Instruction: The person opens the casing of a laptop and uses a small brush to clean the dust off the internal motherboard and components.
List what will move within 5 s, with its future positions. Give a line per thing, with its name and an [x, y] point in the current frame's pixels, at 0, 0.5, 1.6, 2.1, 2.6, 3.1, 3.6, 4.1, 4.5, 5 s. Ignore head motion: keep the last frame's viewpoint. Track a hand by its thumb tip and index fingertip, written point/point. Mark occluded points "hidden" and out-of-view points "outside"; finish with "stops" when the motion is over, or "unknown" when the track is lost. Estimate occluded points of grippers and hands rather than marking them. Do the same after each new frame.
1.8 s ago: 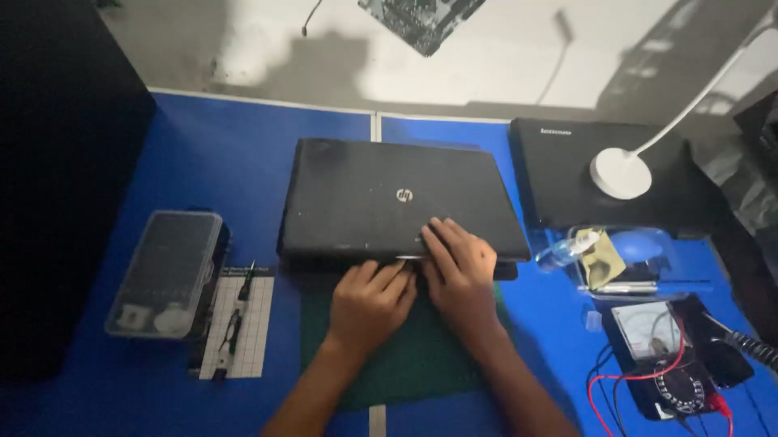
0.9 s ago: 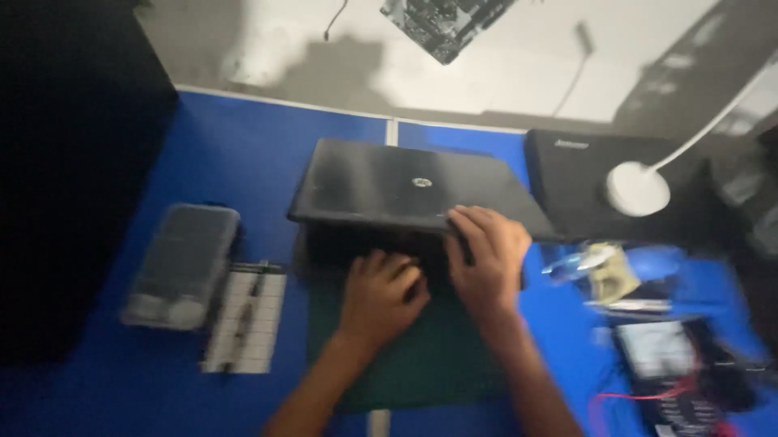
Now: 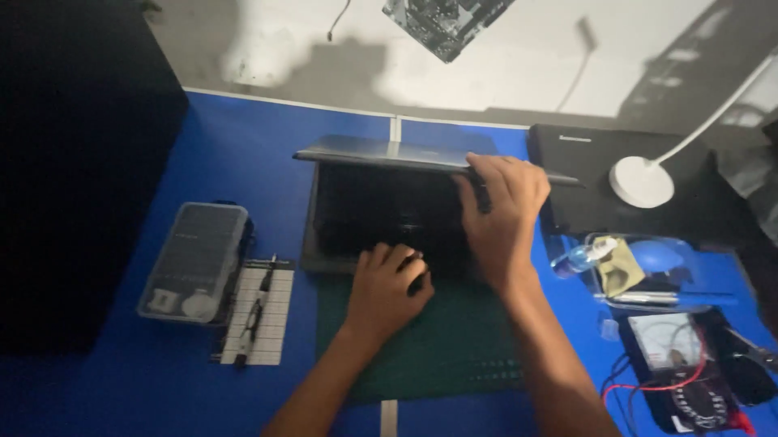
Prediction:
black keyboard top cover: [411, 220] [411, 220] [411, 220] [432, 213] [427, 222] [431, 226] [434, 231] [437, 228] [430, 232] [425, 238]
left hand: [425, 273]/[420, 273] [426, 276]/[420, 270] [395, 251]/[386, 239] [350, 235]/[307, 224] [333, 239]/[305, 234] [330, 230]/[301, 237] [338, 226]/[306, 229] [340, 227]/[307, 229] [339, 228]/[306, 230] [318, 235]/[296, 232]
right hand: [459, 177]/[468, 158] [465, 135]/[474, 127] [469, 235]/[515, 222] [504, 233]/[524, 237] [516, 246]/[526, 251] [504, 238]/[523, 248] [510, 239]/[531, 244] [512, 238]/[530, 243] [512, 235]/[530, 239] [509, 240]/[525, 245]

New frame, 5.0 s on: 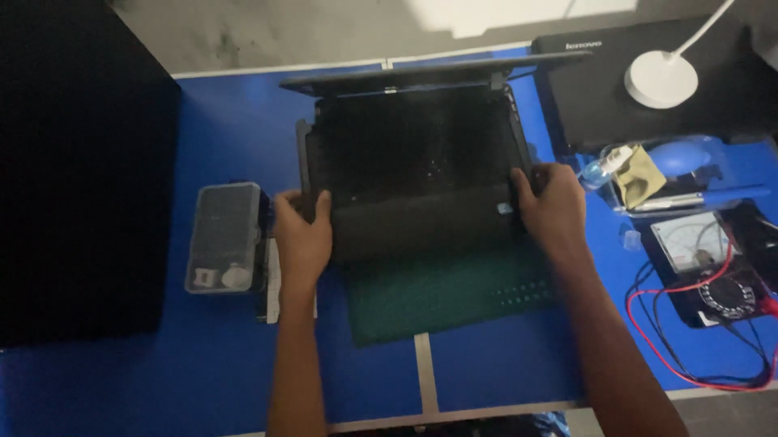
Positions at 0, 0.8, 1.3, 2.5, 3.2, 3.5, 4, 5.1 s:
black keyboard top cover: [416, 177] [376, 185] [350, 194] [247, 217] [193, 224] [174, 211] [148, 213] [136, 173]
left hand: [326, 195]/[306, 195] [295, 208]/[268, 207] [268, 222]/[240, 223] [163, 261]/[137, 266] [123, 287]/[88, 286] [100, 285]/[49, 283] [89, 295]/[44, 296] [98, 306]/[50, 301]
right hand: [519, 169]/[537, 172] [487, 170]/[499, 175] [460, 176]/[478, 175] [369, 171]/[394, 187] [341, 167]/[347, 179] [320, 147]/[332, 138] [291, 137]/[305, 131] [260, 104]/[263, 97]

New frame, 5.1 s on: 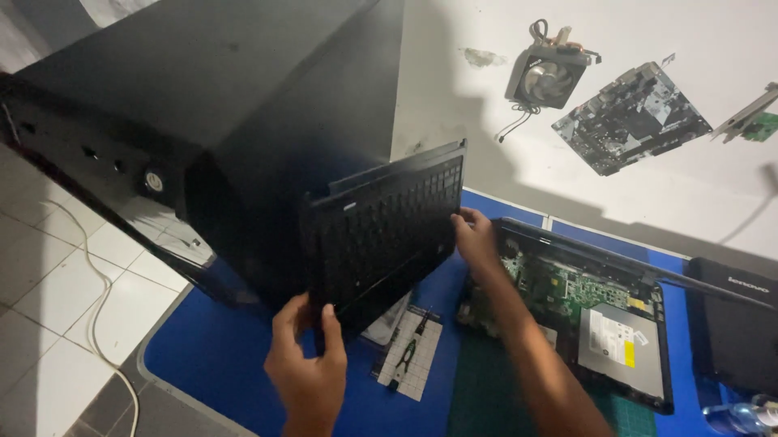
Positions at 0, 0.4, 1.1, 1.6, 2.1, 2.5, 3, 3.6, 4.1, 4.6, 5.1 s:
black keyboard top cover: [389, 237] [386, 230] [376, 232] [357, 234] [355, 228] [311, 229] stops
left hand: [329, 313]/[308, 295] [322, 311]/[303, 301] [323, 320]/[308, 315] [316, 325]/[303, 321] [323, 326]/[288, 327] [380, 325]/[361, 322] [484, 322]/[483, 301] [592, 372]/[589, 349] outside/[729, 422] outside outside
right hand: [456, 215]/[455, 209] [443, 188]/[442, 181] [411, 176]/[407, 166] [398, 184]/[399, 175] [396, 186]/[401, 176] [405, 216]/[414, 200] [498, 298]/[500, 285] [589, 373]/[592, 361] outside outside outside

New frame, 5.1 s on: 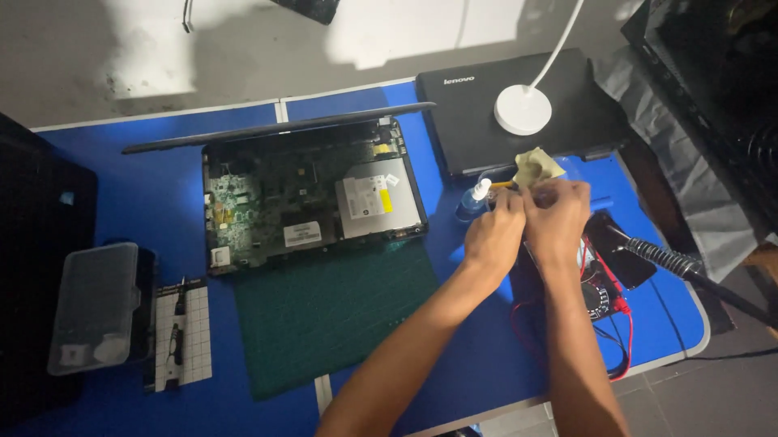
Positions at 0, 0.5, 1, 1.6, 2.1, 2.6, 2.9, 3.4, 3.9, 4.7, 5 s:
small pink brush: hidden hidden hidden [534, 189] [420, 206] [286, 208] [277, 201] [304, 166] [330, 160] [368, 151] [363, 152]
left hand: [506, 213]/[511, 210] [506, 199]/[510, 194] [521, 193]/[526, 191] [523, 197]/[534, 177] [404, 211]/[413, 187] [268, 215]/[258, 192] [266, 216]/[247, 193] [279, 216]/[261, 204] [279, 220]/[266, 209] stops
right hand: [522, 193]/[536, 189] [513, 204]/[518, 198] [519, 202]/[529, 185] [541, 188]/[545, 182] [432, 225]/[433, 205] [308, 216]/[293, 208] [291, 203]/[288, 196] [299, 177]/[302, 173] [325, 170]/[329, 164] [375, 169]/[381, 164] [370, 171]/[379, 167]

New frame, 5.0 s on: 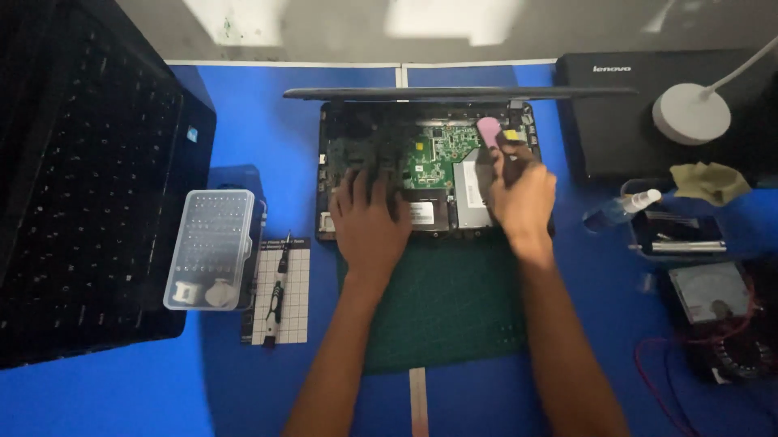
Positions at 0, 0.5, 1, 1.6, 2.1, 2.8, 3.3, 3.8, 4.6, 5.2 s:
small pink brush: [491, 135] [515, 132] [511, 134] [501, 136] [498, 136] [518, 132] [507, 136] [505, 137] [502, 137] [499, 140]
right hand: [496, 157]/[504, 154] [517, 163]/[527, 141] [516, 168]/[522, 140] [506, 162]/[515, 144] [503, 166]/[515, 143] [513, 173]/[532, 159] [512, 167]/[520, 141] [508, 172]/[524, 151] [505, 160]/[517, 143] [498, 159]/[511, 143]

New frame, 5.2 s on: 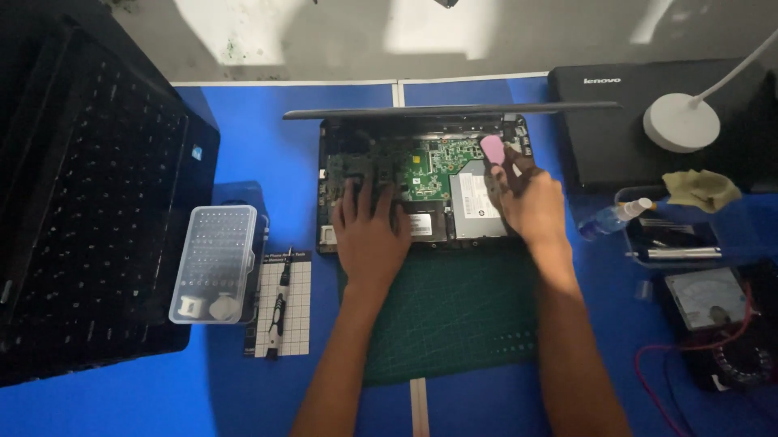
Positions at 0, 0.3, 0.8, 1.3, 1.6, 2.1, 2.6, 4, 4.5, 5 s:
small pink brush: [495, 152] [498, 151] [513, 151] [507, 147] [508, 150] [514, 146] [513, 147] [507, 150] [518, 144] [521, 145]
right hand: [494, 170]/[506, 154] [488, 167]/[499, 154] [508, 161]/[514, 154] [502, 169]/[512, 155] [504, 168]/[513, 159] [505, 169]/[520, 154] [503, 168]/[513, 151] [506, 162]/[510, 152] [507, 169]/[519, 150] [508, 174]/[523, 151]

